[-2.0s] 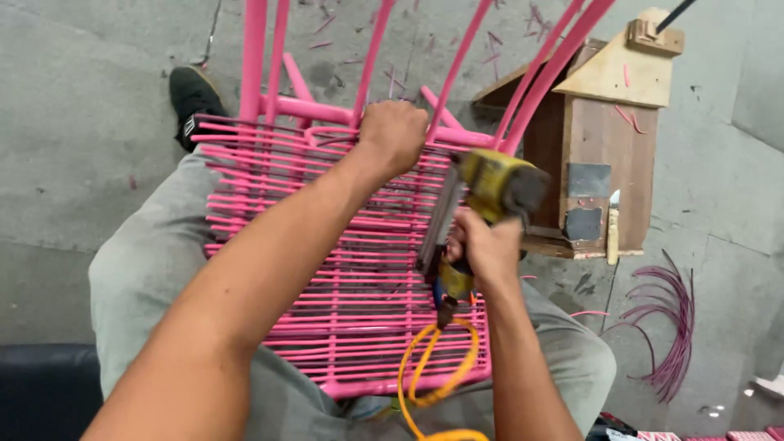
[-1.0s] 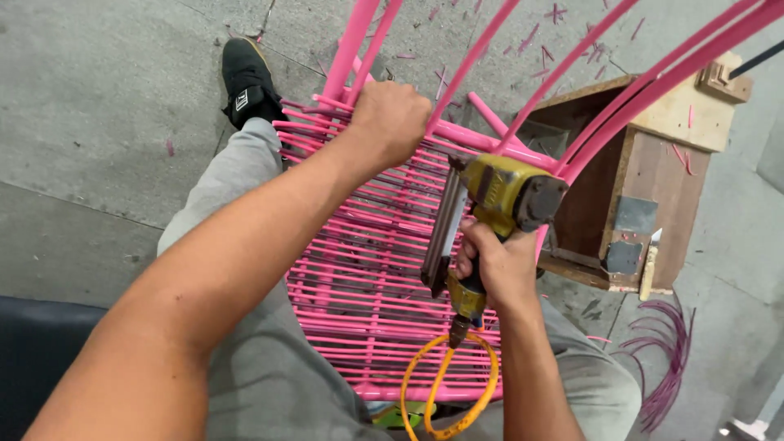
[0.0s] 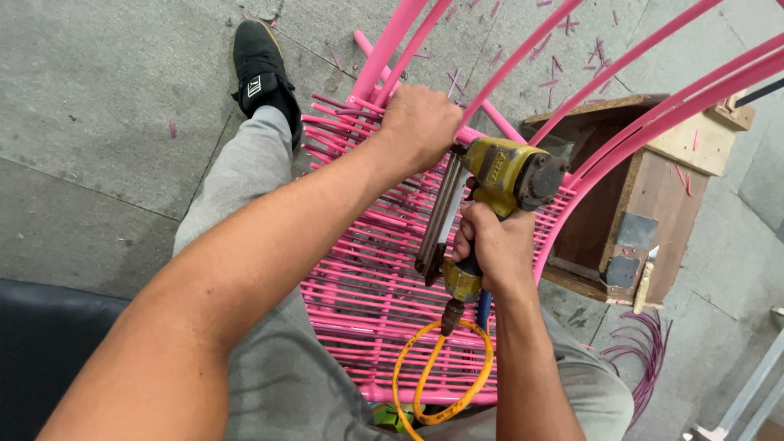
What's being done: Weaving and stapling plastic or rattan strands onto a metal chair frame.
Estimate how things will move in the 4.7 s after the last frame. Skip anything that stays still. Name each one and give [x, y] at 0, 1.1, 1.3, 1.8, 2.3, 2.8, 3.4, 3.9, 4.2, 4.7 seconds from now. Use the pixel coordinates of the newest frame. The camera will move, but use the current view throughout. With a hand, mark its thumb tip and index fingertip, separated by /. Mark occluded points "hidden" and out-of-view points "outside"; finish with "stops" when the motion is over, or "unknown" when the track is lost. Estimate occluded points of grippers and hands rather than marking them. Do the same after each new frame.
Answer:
pink woven metal chair: [398, 233] [426, 225] [414, 225] [388, 242] [388, 243] [390, 242] [390, 243] [388, 247] [506, 216] [460, 219]
yellow pneumatic staple gun: [492, 200] [507, 238] [490, 226] [462, 186] [459, 172] [460, 171] [460, 169] [448, 165] [444, 143] [415, 306]
short purple strand piece: hidden [272, 79] [277, 81] [307, 75] [318, 76] [319, 73] [321, 73] [321, 75] [313, 56] [288, 73]
left hand: [439, 131]/[438, 129] [383, 93]/[378, 88] [379, 88]/[376, 80] [383, 111]/[382, 82] [395, 118]/[391, 81] [392, 111]/[393, 80] [396, 108]/[392, 80] [395, 103]/[396, 76] [409, 77]/[398, 60] [386, 107]/[380, 85]
right hand: [468, 205]/[469, 207] [482, 250]/[485, 259] [464, 235]/[469, 248] [421, 194]/[426, 202] [416, 188]/[419, 189] [414, 190]/[417, 185] [410, 188]/[414, 188] [404, 182]/[404, 168] [406, 169]/[407, 176] [396, 369]/[425, 309]

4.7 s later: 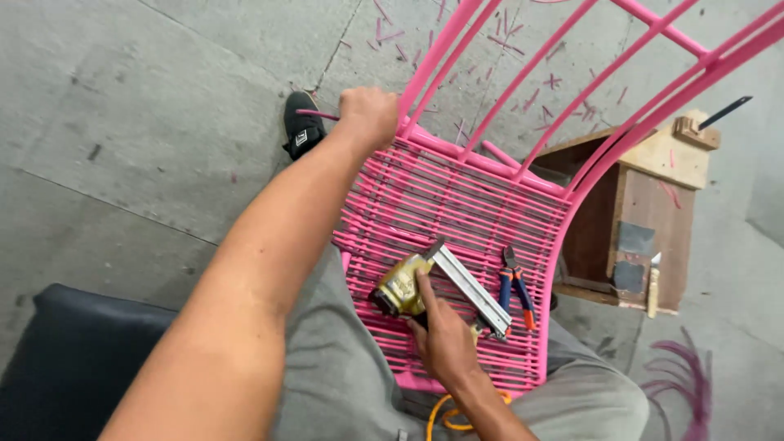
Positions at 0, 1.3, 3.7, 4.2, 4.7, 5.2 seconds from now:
pink woven metal chair: [453, 220] [419, 224] stops
yellow pneumatic staple gun: [423, 292] [418, 326] stops
long pink plastic strand: hidden [555, 377] [579, 406] outside [480, 424] [536, 369]
short purple strand piece: [318, 114] hidden [173, 211] [358, 315] outside [629, 405]
left hand: [386, 132]/[381, 118] [223, 213]/[210, 207] [187, 225]/[164, 211] outside outside [635, 420]/[626, 403]
right hand: [408, 322]/[426, 267] [533, 402]/[526, 401] [593, 409]/[585, 417] outside [598, 432]/[578, 408] [620, 402]/[597, 383]

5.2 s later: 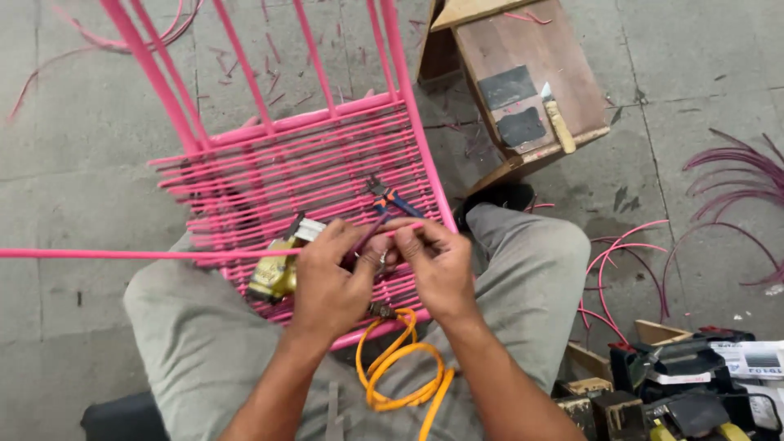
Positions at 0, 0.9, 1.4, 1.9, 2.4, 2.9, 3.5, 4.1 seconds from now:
long pink plastic strand: [208, 255] [363, 115] [360, 131] [355, 145] [386, 148] [412, 152] [371, 151] [295, 172]
short purple strand piece: [371, 233] [469, 129] [464, 131] [464, 133] [463, 137] [473, 141] [460, 139] [445, 133]
wooden-handled knife: [557, 120] [506, 139] [486, 141] [481, 143] [474, 149] [494, 146] [518, 142] [533, 152]
left hand: [380, 241]/[376, 232] [466, 139]/[453, 142] [465, 137]/[454, 142] [462, 140]/[453, 145] [458, 145]/[453, 148] [464, 149]/[457, 152] [461, 145]/[454, 149] [452, 130]/[448, 131]
right hand: [399, 233]/[386, 229] [505, 158]/[509, 146] [491, 163]/[491, 146] [491, 164]/[490, 155] [489, 161]/[489, 159] [491, 179]/[494, 179] [513, 160]/[521, 145] [477, 112]/[469, 110]

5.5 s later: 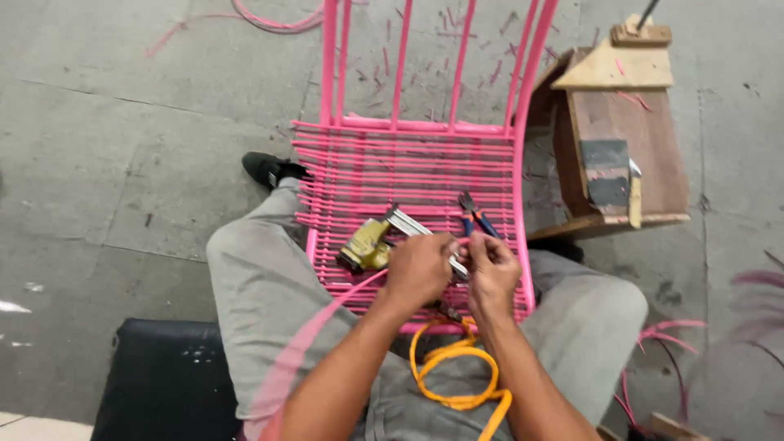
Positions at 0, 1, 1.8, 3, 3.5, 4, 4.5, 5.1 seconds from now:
yellow pneumatic staple gun: [371, 245] [371, 245] [404, 265] [525, 168] [514, 162] stops
long pink plastic strand: [337, 304] [359, 210] [370, 179] [385, 193] [391, 198] stops
left hand: [456, 244]/[451, 248] [470, 164]/[470, 166] [471, 151]/[469, 152] stops
right hand: [477, 236]/[473, 236] [472, 222]/[464, 224] [383, 281]/[386, 253] [505, 174]/[509, 155] [497, 166]/[499, 151] stops

